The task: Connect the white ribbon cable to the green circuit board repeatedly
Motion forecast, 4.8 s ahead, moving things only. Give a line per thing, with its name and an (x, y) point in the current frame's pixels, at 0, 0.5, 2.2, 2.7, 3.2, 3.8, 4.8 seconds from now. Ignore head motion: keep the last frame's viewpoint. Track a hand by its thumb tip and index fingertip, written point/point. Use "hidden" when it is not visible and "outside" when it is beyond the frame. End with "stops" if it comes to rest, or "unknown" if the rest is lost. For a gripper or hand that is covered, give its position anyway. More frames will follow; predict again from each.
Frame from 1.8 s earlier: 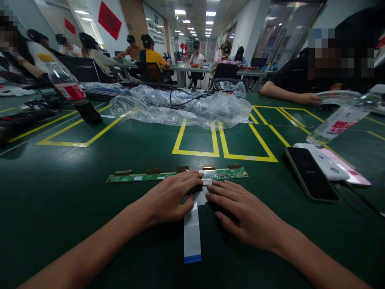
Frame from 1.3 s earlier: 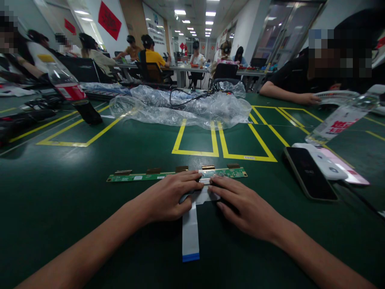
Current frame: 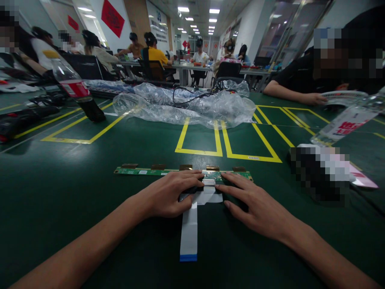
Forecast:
white ribbon cable with blue end: (190, 218) (190, 218) hidden hidden hidden (202, 210) (205, 213)
long green circuit board: (183, 173) (183, 173) hidden hidden (37, 159) (37, 159) hidden
right hand: (227, 205)/(215, 185) (226, 205)/(215, 185) (233, 198)/(219, 186) (231, 197)/(217, 187) (231, 197)/(218, 187) (229, 200)/(214, 187) (226, 212)/(213, 191)

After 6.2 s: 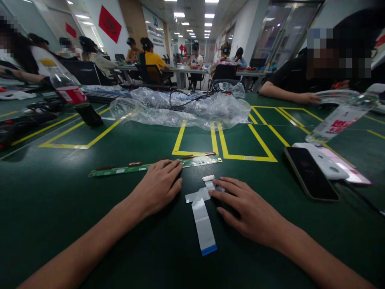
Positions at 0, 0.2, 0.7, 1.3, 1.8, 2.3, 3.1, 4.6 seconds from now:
white ribbon cable with blue end: (200, 214) (200, 213) (198, 216) (192, 218) (190, 222) stops
long green circuit board: (158, 165) (175, 169) (177, 171) (179, 172) (182, 173) stops
left hand: (183, 179)/(183, 164) (197, 192)/(198, 171) (201, 201)/(204, 176) (201, 203)/(205, 177) (200, 207)/(207, 182) (202, 209)/(207, 182) (195, 203)/(205, 188) (197, 201)/(207, 183)
right hand: (221, 211)/(208, 193) (221, 211)/(208, 193) (219, 213)/(206, 193) (216, 217)/(205, 193) (218, 209)/(209, 181) (221, 207)/(209, 185) (224, 205)/(211, 186) (225, 201)/(213, 185)

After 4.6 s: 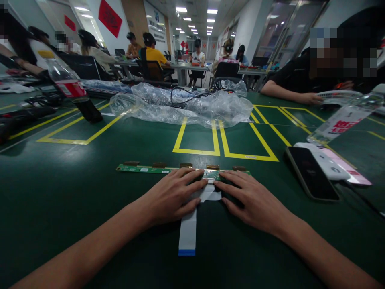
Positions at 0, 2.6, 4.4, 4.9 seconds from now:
white ribbon cable with blue end: (189, 218) (57, 208) (201, 227) (201, 227)
long green circuit board: (183, 171) (26, 159) hidden hidden
left hand: (198, 199)/(208, 181) (73, 182)/(85, 169) unknown
right hand: (226, 199)/(214, 183) (230, 193)/(218, 186) (227, 212)/(210, 199) (227, 213)/(211, 198)

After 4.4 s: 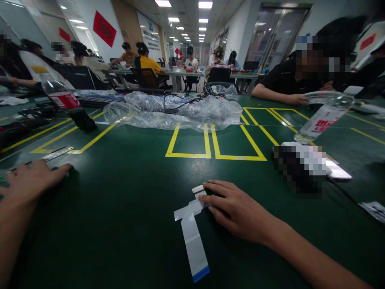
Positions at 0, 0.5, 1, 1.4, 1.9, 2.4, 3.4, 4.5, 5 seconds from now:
white ribbon cable with blue end: (189, 227) (189, 227) (188, 226) (189, 226) (187, 223) (186, 222) (188, 222) (177, 220) (176, 221)
long green circuit board: hidden hidden (79, 162) (155, 159) (170, 174) stops
right hand: (214, 211)/(199, 200) (214, 212)/(199, 199) (213, 211)/(198, 199) (214, 211)/(198, 199) (211, 211)/(197, 197) (210, 212)/(196, 196) (211, 214)/(198, 198) (211, 207)/(200, 191) (212, 202)/(199, 190)

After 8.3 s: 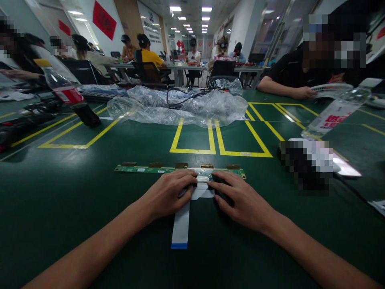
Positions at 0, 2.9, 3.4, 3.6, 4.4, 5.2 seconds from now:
white ribbon cable with blue end: (183, 212) hidden (172, 210) (193, 217) stops
long green circuit board: (180, 171) (43, 163) (43, 163) (43, 163) (43, 163) hidden
right hand: (218, 198)/(207, 183) (221, 196)/(209, 188) (220, 197)/(208, 187) (220, 198)/(207, 189) (216, 208)/(199, 194) (217, 209)/(201, 193)

